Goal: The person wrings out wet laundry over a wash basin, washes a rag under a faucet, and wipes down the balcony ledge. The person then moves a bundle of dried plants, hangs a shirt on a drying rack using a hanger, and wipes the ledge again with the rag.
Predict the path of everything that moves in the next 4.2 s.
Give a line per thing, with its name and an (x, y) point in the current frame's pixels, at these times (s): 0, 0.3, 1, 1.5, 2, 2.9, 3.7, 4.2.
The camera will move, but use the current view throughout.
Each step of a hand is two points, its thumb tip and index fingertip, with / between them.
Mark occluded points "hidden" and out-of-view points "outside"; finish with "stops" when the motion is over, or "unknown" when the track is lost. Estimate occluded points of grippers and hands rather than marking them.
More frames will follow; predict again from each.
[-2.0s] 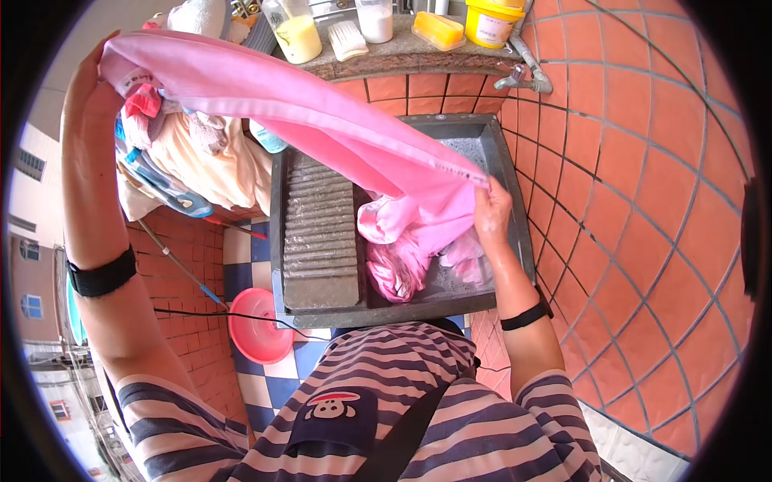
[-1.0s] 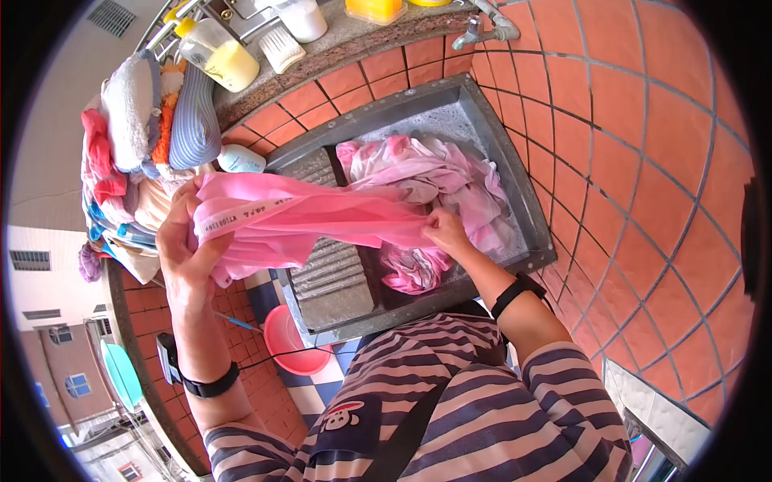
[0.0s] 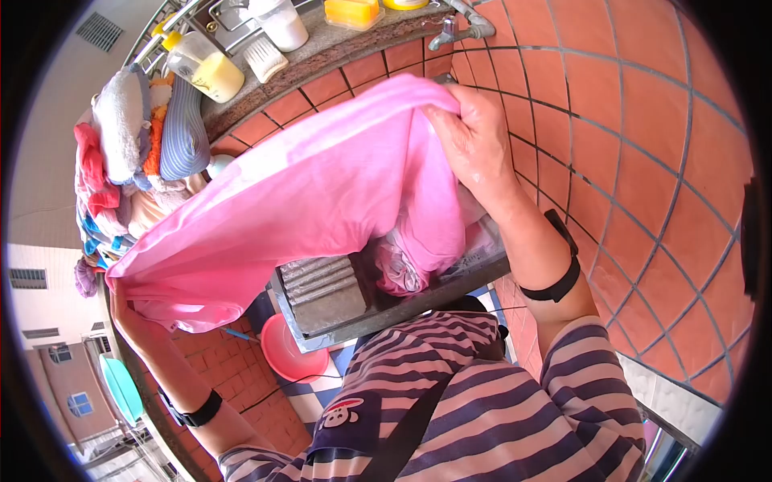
pink and white bedsheet: (332, 193) (385, 267) (356, 243) (363, 221) (377, 240) (397, 180) (322, 215) (253, 248)
left hand: (113, 276)/(121, 259) (298, 238)/(273, 190) (195, 287)/(196, 278) (173, 260)/(165, 235) (320, 242)/(314, 212) (365, 283)/(356, 256) unknown
right hand: (421, 103)/(433, 111) (270, 208)/(299, 196) (415, 242)/(418, 231) (410, 88)/(442, 98) (397, 195)/(395, 164) (340, 248)/(332, 248) (442, 260)/(439, 252) (390, 285)/(410, 228)

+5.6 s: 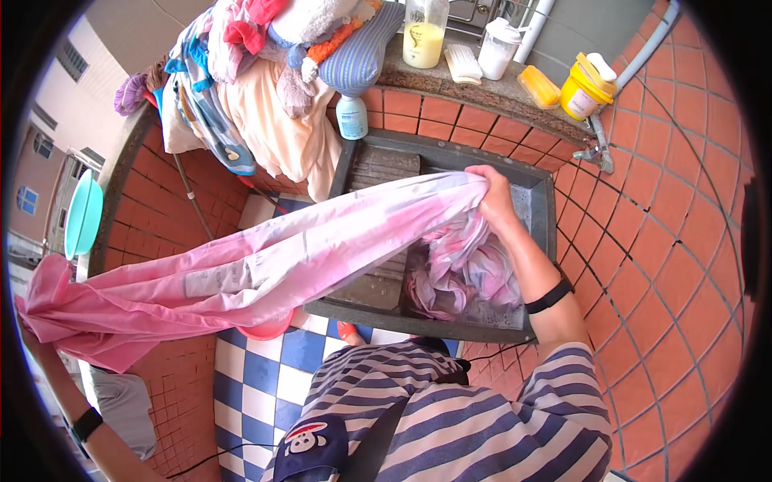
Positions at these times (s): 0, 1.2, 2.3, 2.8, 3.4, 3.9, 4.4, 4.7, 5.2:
pink and white bedsheet: (314, 247) (507, 242) (488, 258) (455, 270) (424, 174) (389, 208) (379, 196) (367, 207) (375, 201)
right hand: (468, 182)/(467, 170) (498, 257)/(517, 222) (491, 312)/(495, 293) (522, 263)/(478, 233) (519, 141)/(456, 122) (379, 276)/(377, 280) (455, 215)/(463, 208) (443, 207)/(446, 202) (446, 205)/(450, 202)

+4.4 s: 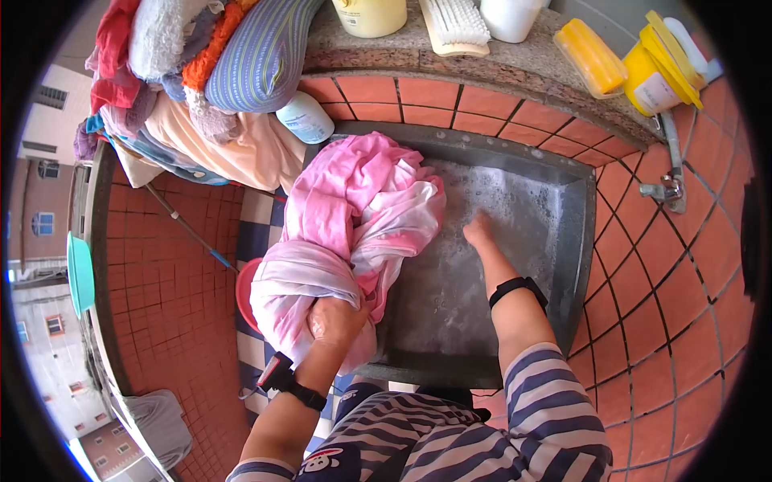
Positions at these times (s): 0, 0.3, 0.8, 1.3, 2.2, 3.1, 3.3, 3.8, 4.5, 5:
pink and white bedsheet: (347, 235) (340, 238) (349, 231) (352, 235) (352, 247) (276, 431) (327, 309) (341, 289) (338, 246) (348, 234)
small round metal drain plug: hidden hidden hidden (514, 178) (540, 163) stops
left hand: (366, 296)/(354, 286) (360, 302)/(350, 296) (359, 299)/(351, 292) (361, 297)/(349, 294) (367, 301)/(346, 291) outside/(276, 461) (322, 382)/(275, 350) (281, 352)/(309, 351) (370, 386)/(373, 371) (437, 355)/(450, 334)
right hand: (465, 222)/(476, 210) (452, 206)/(456, 198) (456, 202)/(462, 197) (503, 181)/(512, 176) (464, 260)/(460, 273) (380, 278)/(283, 260) (321, 257)/(320, 228) (330, 258)/(331, 244) (322, 253)/(336, 240) (319, 263)/(335, 242)

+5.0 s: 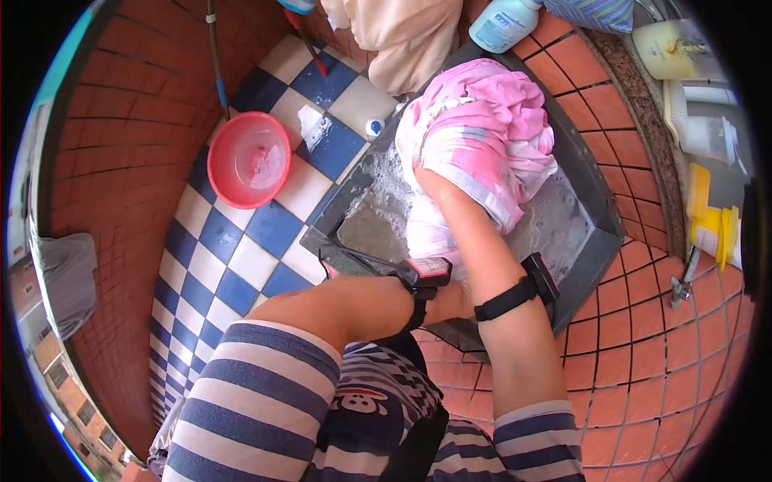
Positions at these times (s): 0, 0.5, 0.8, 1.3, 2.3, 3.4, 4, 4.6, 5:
pink and white bedsheet: (473, 151) (447, 193) (459, 218) (431, 228) (467, 175) (449, 304) (497, 338) (533, 467) (462, 301)
left hand: (488, 312)/(515, 298) (340, 358)/(321, 325) (329, 278)/(360, 279) (305, 294)/(283, 274) (453, 350)/(458, 343) (321, 475)/(326, 448) (411, 376)/(478, 364) unknown
right hand: (415, 156)/(433, 144) (467, 167)/(448, 149) (462, 225)/(470, 192) (445, 239)/(453, 189) (406, 204)/(432, 170) (374, 297)/(357, 292) (522, 308)/(457, 303) (614, 295)/(588, 220) (643, 187)/(611, 153)

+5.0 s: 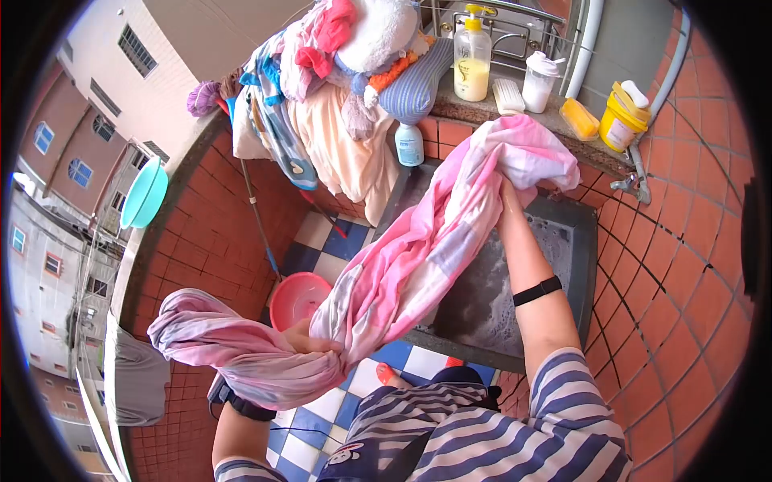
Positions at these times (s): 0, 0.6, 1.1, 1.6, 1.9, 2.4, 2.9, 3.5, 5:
pink and white bedsheet: (398, 259) (396, 257) (400, 265) (380, 284) (357, 291) (394, 276) (401, 266) (407, 288) (367, 264)
left hand: (343, 343)/(349, 314) (352, 319)/(321, 320) (323, 313)/(353, 330) (333, 331)/(343, 326) (306, 309)/(298, 299) (368, 357)/(379, 342) (400, 359)/(409, 353) (399, 386)/(394, 358) (367, 312)/(369, 301)
right hand: (486, 159)/(476, 163) (396, 219)/(446, 200) (403, 222)/(447, 197) (373, 232)/(380, 217) (385, 237)/(392, 232) (394, 246)/(396, 240) (394, 236)/(397, 237) stops

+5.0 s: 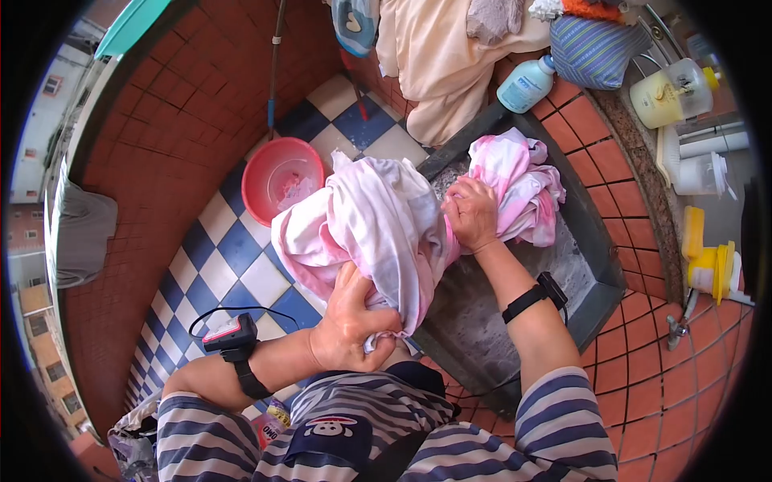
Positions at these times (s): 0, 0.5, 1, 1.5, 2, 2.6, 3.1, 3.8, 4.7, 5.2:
pink and white bedsheet: (404, 229) (492, 221) (491, 210) (461, 216) (503, 207) (473, 201) (470, 211) (404, 263) (422, 243) (474, 192)
left hand: (383, 334)/(393, 323) (491, 336)/(498, 312) (489, 311)/(495, 299) (288, 296)/(287, 276) (323, 275)/(336, 303) (321, 258)/(355, 268) (335, 253)/(374, 267) (315, 264)/(317, 247) (404, 322)/(421, 305) (487, 260)/(503, 245)
right hand: (447, 198)/(448, 200) (448, 200)/(452, 201) (453, 197)/(455, 195) (557, 235)/(545, 257) (559, 163)/(575, 167) (503, 158)/(515, 145) (510, 163)/(524, 148) (493, 190)/(507, 191) (467, 196)/(477, 193) (479, 185)/(477, 191)

